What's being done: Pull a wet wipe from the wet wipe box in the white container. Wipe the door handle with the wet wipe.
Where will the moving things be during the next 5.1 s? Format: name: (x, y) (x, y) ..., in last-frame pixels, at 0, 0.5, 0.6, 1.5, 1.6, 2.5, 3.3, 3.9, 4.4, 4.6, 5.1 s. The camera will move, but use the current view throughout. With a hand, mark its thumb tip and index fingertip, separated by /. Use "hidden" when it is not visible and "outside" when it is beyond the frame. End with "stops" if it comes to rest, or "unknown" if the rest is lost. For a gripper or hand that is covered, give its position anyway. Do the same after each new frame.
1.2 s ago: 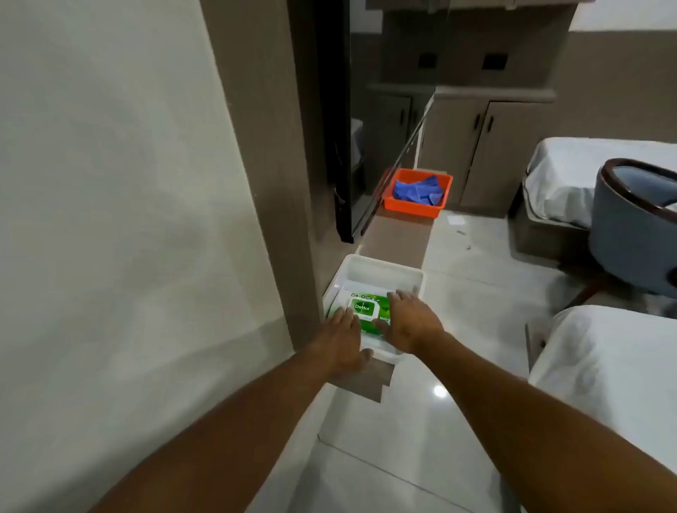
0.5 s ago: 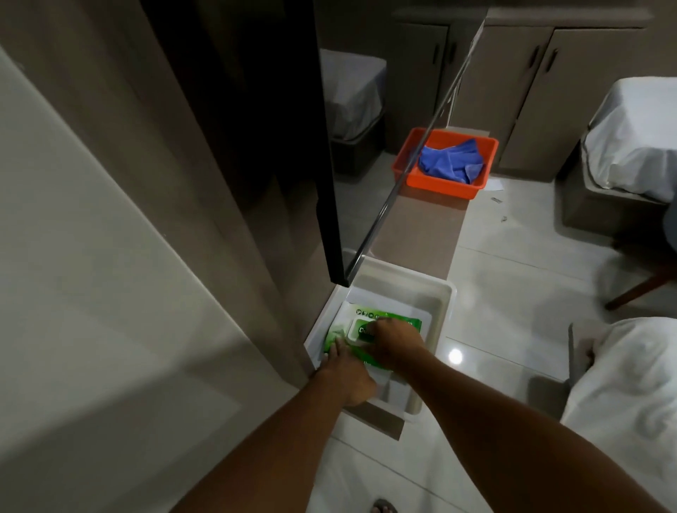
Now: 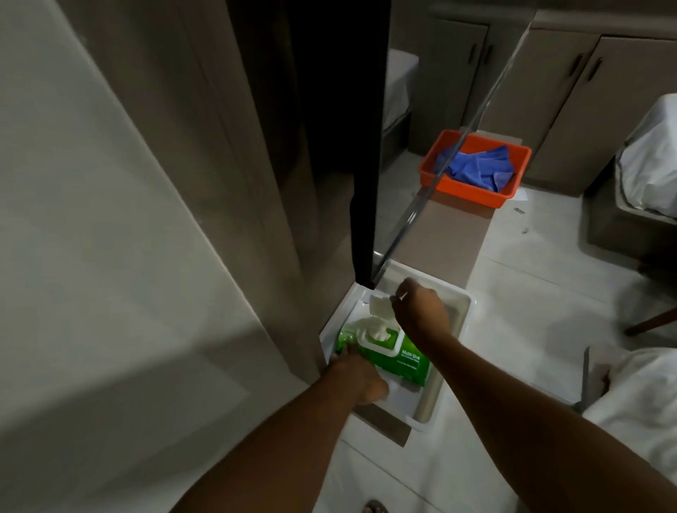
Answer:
white wet wipe: (380, 334) (371, 332) (373, 327) (341, 397) (280, 449) hidden hidden hidden hidden hidden hidden
left hand: (383, 383)/(364, 342) (384, 381)/(365, 341) (384, 382)/(364, 340) (339, 400)/(333, 404) (298, 461)/(287, 452) unknown
right hand: (394, 296)/(397, 299) (372, 325)/(379, 332) (377, 321)/(380, 331) (334, 400)/(337, 379) (287, 467)/(287, 447) unknown

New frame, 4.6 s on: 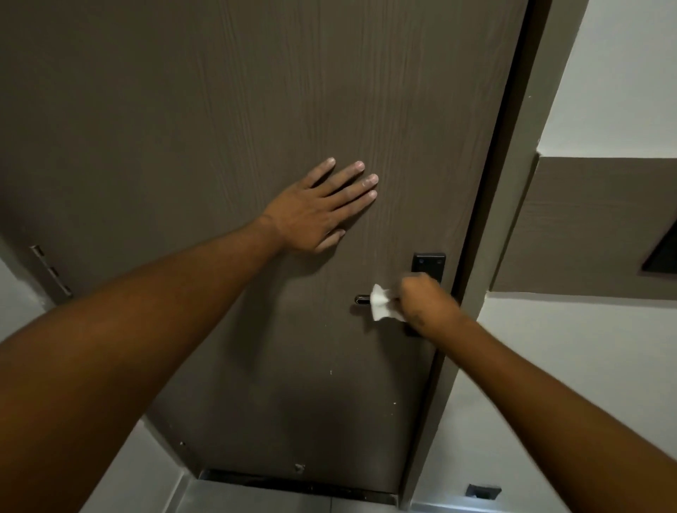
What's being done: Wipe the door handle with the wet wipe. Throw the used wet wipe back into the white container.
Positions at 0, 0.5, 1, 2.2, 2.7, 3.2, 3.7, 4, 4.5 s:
white wet wipe: (384, 304) (362, 297) (447, 299) (433, 292) (421, 296) (385, 300) (442, 300) (606, 336) outside
left hand: (346, 226)/(371, 183) (361, 227)/(385, 184) (360, 228)/(385, 184) (361, 228)/(386, 185) (360, 228)/(386, 183) (353, 236)/(383, 196) (431, 322)/(438, 295) (637, 348)/(626, 338) outside
right hand: (398, 300)/(399, 299) (384, 308)/(376, 297) (441, 307)/(451, 297) (426, 300)/(430, 293) (419, 300)/(417, 291) (385, 309)/(387, 305) (451, 311)/(452, 309) (605, 338)/(606, 330) outside

